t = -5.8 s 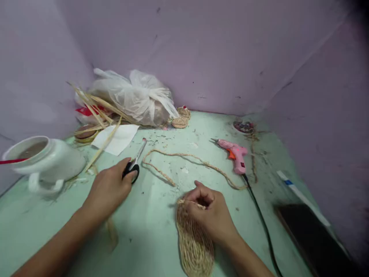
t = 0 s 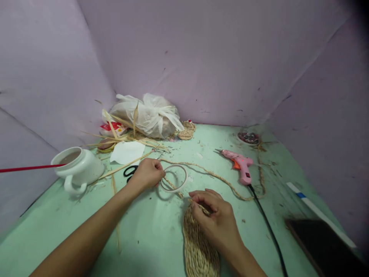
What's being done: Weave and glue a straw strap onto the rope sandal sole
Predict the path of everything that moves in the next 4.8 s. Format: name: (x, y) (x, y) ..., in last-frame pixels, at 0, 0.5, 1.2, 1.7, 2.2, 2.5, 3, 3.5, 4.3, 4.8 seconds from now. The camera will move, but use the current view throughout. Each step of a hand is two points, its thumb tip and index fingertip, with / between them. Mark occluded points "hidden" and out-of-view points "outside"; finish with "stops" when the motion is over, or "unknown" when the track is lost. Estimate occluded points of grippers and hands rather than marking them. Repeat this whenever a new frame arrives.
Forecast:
thin white tape roll: (174, 178) (180, 181) (182, 189) (187, 197) (184, 193) (185, 194) (191, 195) (186, 195) (188, 188) (182, 182)
short braided straw strap: (196, 203) (195, 203) (194, 209) (191, 213) (194, 212) (197, 212) (198, 209) (195, 211) (202, 203) (200, 205)
left hand: (159, 174)/(161, 177) (165, 179)/(171, 173) (173, 187)/(182, 185) (181, 193)/(180, 202) (178, 189)/(179, 194) (181, 189)/(180, 194) (186, 195)/(186, 201) (180, 197)/(186, 203) (184, 190)/(183, 199) (184, 196)/(181, 206)
right hand: (196, 203)/(191, 207) (196, 201)/(193, 207) (191, 208)/(188, 212) (191, 212)/(185, 214) (191, 211)/(186, 213) (194, 211)/(190, 213) (195, 210)/(191, 212) (192, 211)/(188, 213) (198, 201)/(196, 204) (196, 202)/(193, 204)

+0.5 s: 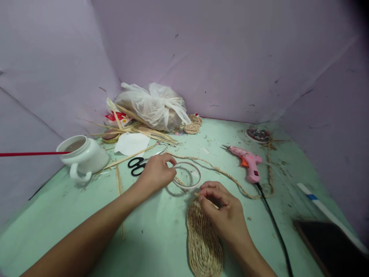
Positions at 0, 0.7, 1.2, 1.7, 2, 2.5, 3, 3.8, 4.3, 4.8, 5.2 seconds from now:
thin white tape roll: (186, 175) (189, 183) (195, 191) (191, 188) (192, 189) (199, 190) (194, 189) (196, 182) (189, 176) (193, 179) (195, 185)
short braided straw strap: (202, 198) (200, 204) (198, 208) (201, 207) (203, 207) (205, 204) (202, 206) (209, 199) (208, 200) (208, 199) (208, 204)
left hand: (170, 172)/(176, 166) (179, 180)/(188, 179) (187, 187)/(185, 196) (185, 183)/(185, 188) (188, 183)/(186, 188) (193, 189)/(192, 195) (187, 191)/(193, 197) (192, 185)/(190, 193) (191, 190)/(187, 200) (192, 189)/(190, 201) (194, 187)/(195, 198)
right hand: (202, 196)/(200, 202) (197, 203)/(194, 206) (197, 206)/(191, 208) (197, 206)/(192, 207) (200, 206)/(196, 208) (201, 205)/(198, 207) (198, 206)/(195, 208) (206, 196)/(204, 199) (204, 197)/(200, 199) (205, 197)/(203, 202) (205, 203)/(203, 208)

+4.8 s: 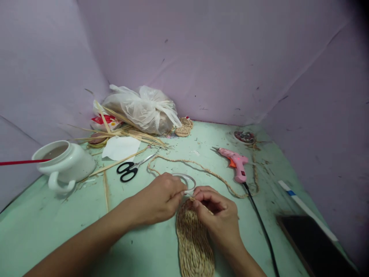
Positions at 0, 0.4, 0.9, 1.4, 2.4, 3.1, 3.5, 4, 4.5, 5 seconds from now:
thin white tape roll: (184, 183) (186, 189) (132, 146) stops
short braided straw strap: (198, 203) (198, 208) (191, 203) (190, 202) (192, 196) (191, 196) (199, 192) (191, 198) stops
left hand: (183, 194)/(181, 205) (184, 191)/(186, 202) (157, 158)/(163, 155) (176, 191)/(179, 198) (195, 196)/(189, 201) (192, 195)/(189, 203) (192, 188)/(185, 183) (191, 198)/(190, 207) (191, 198)/(191, 213) (192, 198)/(192, 206)
right hand: (196, 201)/(194, 206) (195, 207)/(193, 212) (192, 203)/(191, 208) (189, 203)/(188, 207) (192, 195)/(190, 196) (191, 199)/(191, 199) (202, 195)/(198, 196) (196, 203)/(190, 201) (192, 197)/(194, 193) (194, 198)/(194, 196)

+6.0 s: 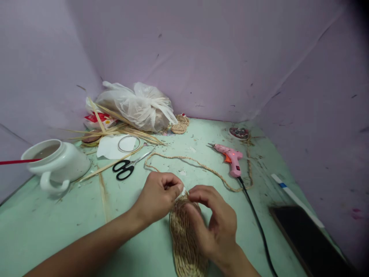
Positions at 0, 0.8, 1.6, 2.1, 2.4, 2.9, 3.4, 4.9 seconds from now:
short braided straw strap: (184, 197) (189, 189) (189, 193) (187, 192) (187, 193) (190, 190) (188, 195) (191, 187)
left hand: (182, 188)/(183, 195) (191, 192)/(190, 201) (187, 195)/(186, 201) (187, 190)/(185, 196) (184, 190)/(184, 198) (185, 184)/(188, 185) (185, 192)/(186, 202) (193, 191)/(192, 190)
right hand: (188, 205)/(186, 198) (192, 193)/(188, 189) (191, 193)/(189, 203) (190, 194)/(186, 201) (190, 194)/(184, 199) (192, 188)/(190, 198) (188, 197)/(186, 204) (190, 190)/(184, 193)

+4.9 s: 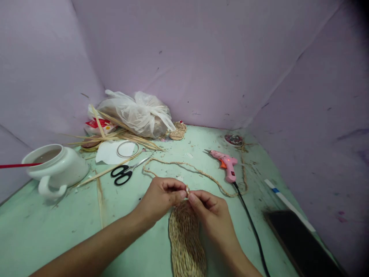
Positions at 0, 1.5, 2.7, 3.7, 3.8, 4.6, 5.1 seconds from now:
short braided straw strap: (187, 192) (187, 207) (185, 203) stops
left hand: (189, 195)/(189, 194) (187, 197)/(187, 201) (187, 194)/(186, 200) (188, 198)/(187, 204) (189, 198)/(188, 205) (182, 203)/(186, 213) (184, 202)/(189, 211)
right hand: (186, 194)/(181, 198) (186, 197)/(184, 199) (187, 197)/(183, 201) (188, 199)/(185, 207) (189, 199)/(185, 207) (188, 205)/(184, 212) (188, 201)/(184, 209)

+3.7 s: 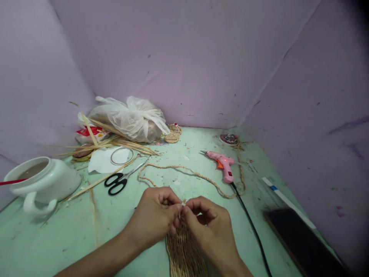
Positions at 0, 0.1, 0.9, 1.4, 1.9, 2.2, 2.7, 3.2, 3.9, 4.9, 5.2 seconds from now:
left hand: (184, 205)/(183, 211) (185, 205)/(183, 212) (178, 211)/(182, 221) (180, 210)/(185, 218) (181, 200)/(183, 204) (183, 207)/(184, 210) (180, 205)/(181, 209) (181, 208)/(184, 215) (178, 210)/(188, 214) stops
right hand: (183, 206)/(181, 215) (184, 206)/(181, 215) (184, 212)/(180, 220) (184, 208)/(181, 217) (181, 208)/(175, 208) (180, 206)/(179, 215) (185, 207)/(180, 213) (185, 209)/(179, 214) (184, 207)/(177, 212) (184, 209)/(176, 211) (183, 210)/(180, 211)

